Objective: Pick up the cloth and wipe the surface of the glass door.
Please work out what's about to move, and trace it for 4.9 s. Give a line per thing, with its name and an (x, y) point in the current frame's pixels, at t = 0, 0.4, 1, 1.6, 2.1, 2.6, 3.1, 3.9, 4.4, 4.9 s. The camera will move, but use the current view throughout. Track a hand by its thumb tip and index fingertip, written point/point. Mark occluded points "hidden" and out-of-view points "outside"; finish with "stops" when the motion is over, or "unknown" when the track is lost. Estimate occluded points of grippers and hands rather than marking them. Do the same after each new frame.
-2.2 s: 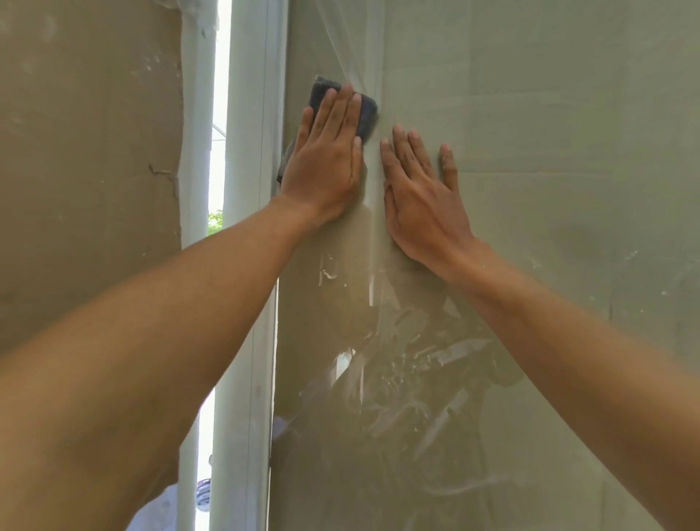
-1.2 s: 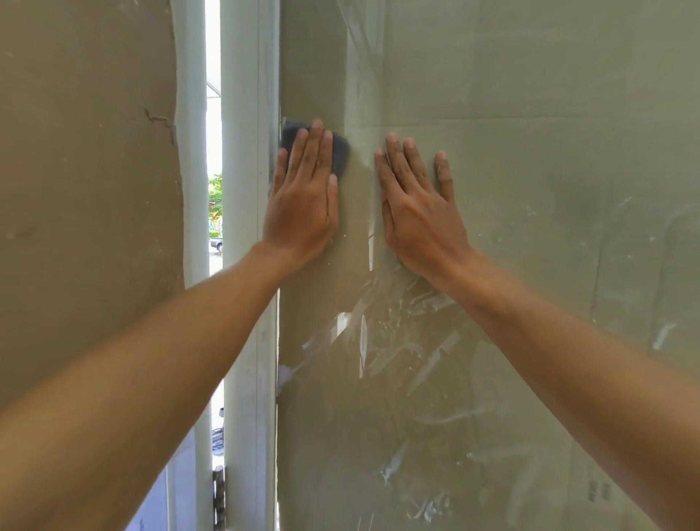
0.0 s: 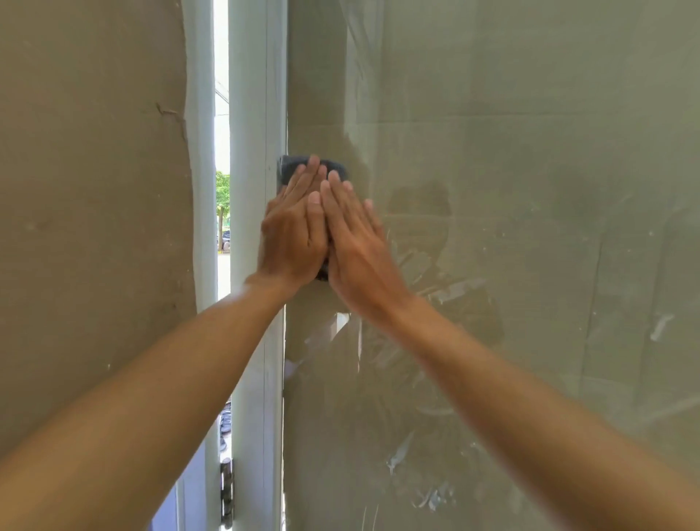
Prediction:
folded grey cloth: (313, 197) (319, 201) (401, 104) (353, 209) (373, 235) (411, 199) (403, 229) (463, 259) (452, 165) (505, 226)
left hand: (312, 193)/(320, 163) (294, 194)/(295, 164) (313, 182)/(295, 147) (322, 207)/(310, 171) (335, 225)/(322, 186) (349, 215)/(336, 181) (358, 216)/(346, 184) (397, 221)/(382, 184) (415, 210)/(403, 175) (430, 222)/(421, 185)
right hand: (335, 235)/(330, 184) (280, 233)/(296, 188) (382, 137)/(394, 70) (331, 235)/(341, 192) (361, 255)/(365, 209) (396, 217)/(407, 168) (386, 247)/(390, 201) (444, 268)/(464, 223) (436, 181)/(443, 128) (486, 238)/(501, 191)

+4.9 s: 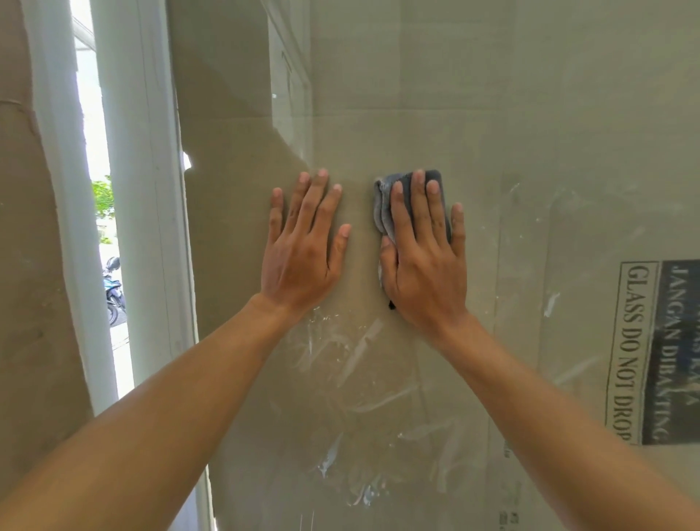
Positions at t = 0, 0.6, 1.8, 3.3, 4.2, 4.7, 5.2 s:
folded grey cloth: (412, 221) (393, 170) (467, 149) (565, 174) (579, 130) (609, 213) (609, 144)
left hand: (341, 221)/(330, 183) (347, 209)/(339, 177) (422, 211)/(410, 176) (465, 203)/(457, 175) (523, 198)/(520, 159) (532, 208)/(528, 163) (544, 197)/(520, 164)
right hand: (396, 234)/(406, 186) (379, 182)/(381, 129) (452, 163)/(459, 109) (544, 185)/(569, 132) (562, 140)/(578, 79) (583, 222)/(606, 172) (589, 155)/(609, 98)

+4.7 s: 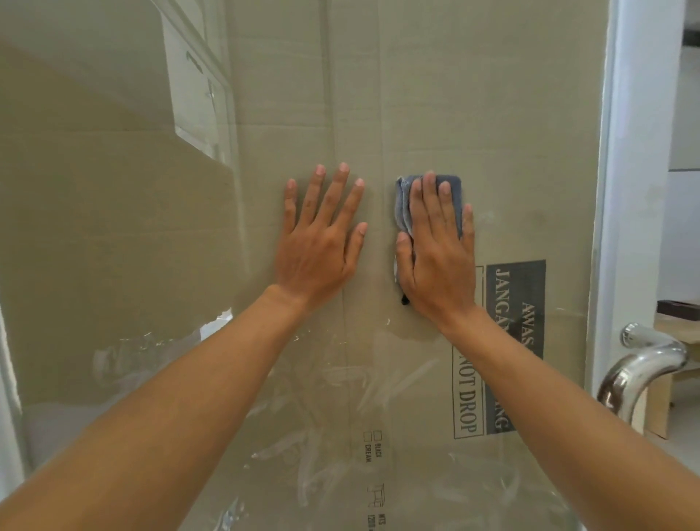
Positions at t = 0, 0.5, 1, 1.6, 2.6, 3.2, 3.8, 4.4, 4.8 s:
folded grey cloth: (429, 224) (423, 160) (460, 230) (475, 165) (488, 191) (490, 224) (527, 171) (543, 244) (577, 164)
left hand: (360, 221)/(353, 178) (369, 211)/(349, 179) (386, 223)/(374, 183) (425, 226)/(402, 193) (436, 236)/(415, 201) (441, 250)/(430, 210) (456, 250)/(438, 213) (474, 263)/(453, 225) (476, 261)/(455, 222)
right hand: (409, 233)/(423, 186) (407, 170)/(416, 117) (442, 239)/(457, 193) (455, 181)/(466, 127) (468, 204)/(478, 153) (472, 241)/(478, 194) (507, 186)/(516, 132) (526, 260)/(521, 214) (562, 173)/(577, 122)

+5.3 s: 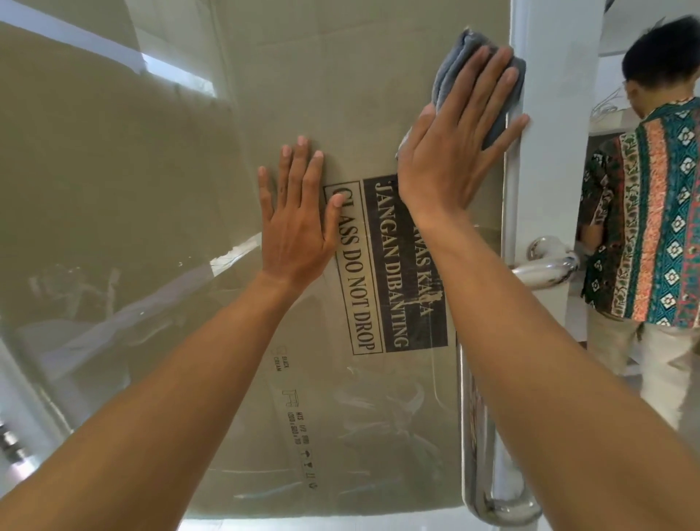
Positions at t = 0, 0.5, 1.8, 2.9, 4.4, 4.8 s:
folded grey cloth: (468, 93) (422, 158) (326, 250) (289, 198) (221, 259) (213, 263)
left hand: (335, 192)/(314, 150) (316, 205)/(301, 165) (266, 247)/(258, 215) (217, 251)/(211, 222) (196, 279)/(192, 247) (241, 260)/(213, 232)
right hand: (438, 107)/(486, 58) (391, 170)/(427, 128) (312, 262)/(311, 222) (268, 207)/(276, 161) (209, 284)/(208, 240) (275, 240)/(255, 212)

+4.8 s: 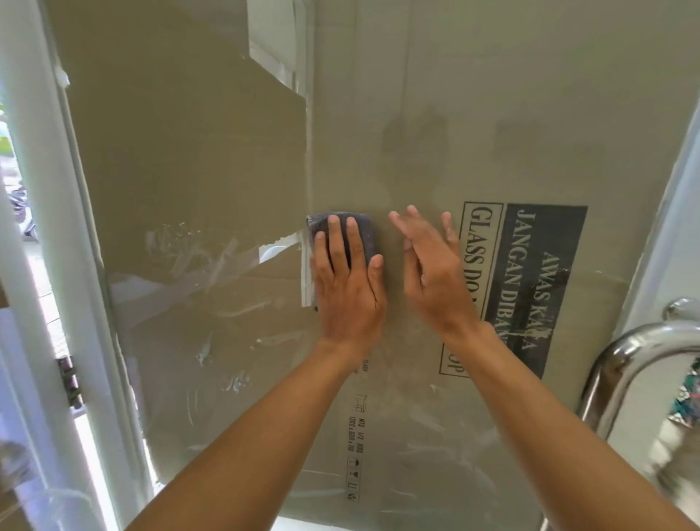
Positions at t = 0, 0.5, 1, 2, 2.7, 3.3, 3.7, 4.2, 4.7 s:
folded grey cloth: (343, 252) (339, 183) (312, 253) (298, 239) (267, 256) (245, 163) (237, 212) (229, 239) (206, 197)
left hand: (374, 255)/(347, 221) (364, 188)/(348, 148) (335, 266)/(335, 228) (321, 253)/(330, 219) (287, 269)/(287, 234) (263, 172)/(258, 133) (261, 227)/(265, 192) (254, 251)/(258, 220) (226, 203)/(221, 169)
right hand: (411, 242)/(400, 211) (408, 200)/(410, 154) (386, 238)/(399, 196) (358, 240)/(361, 199) (339, 236)/(347, 195) (297, 238)/(309, 198) (298, 239)/(304, 201) (285, 243)/(286, 207) (270, 219)/(272, 182)

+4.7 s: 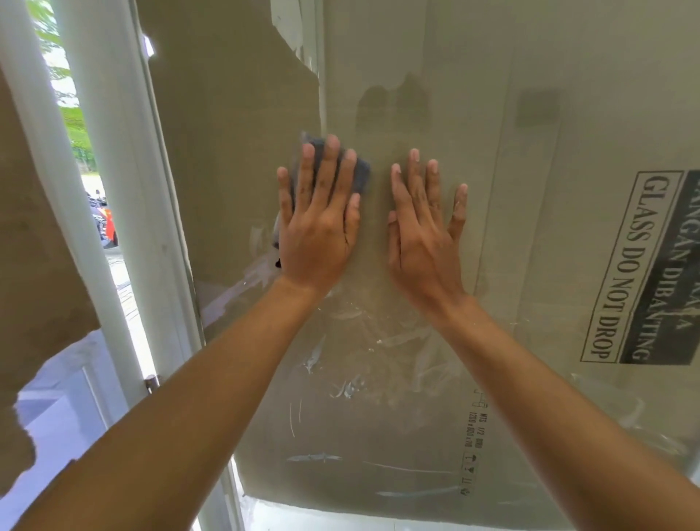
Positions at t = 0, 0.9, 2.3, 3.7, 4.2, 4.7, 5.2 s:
folded grey cloth: (325, 186) (305, 172) (260, 273) (234, 226) (218, 284) (202, 269) (189, 252)
left hand: (350, 192)/(343, 152) (329, 174)/(306, 137) (284, 277)/(269, 246) (256, 226)/(244, 194) (240, 283)/(222, 255) (222, 263)/(202, 231) (163, 256)/(175, 246)
right hand: (403, 208)/(407, 164) (385, 215)/(381, 166) (330, 261)/(341, 217) (304, 277)/(294, 236) (293, 289)/(286, 250) (229, 317)/(237, 273) (188, 275)/(206, 235)

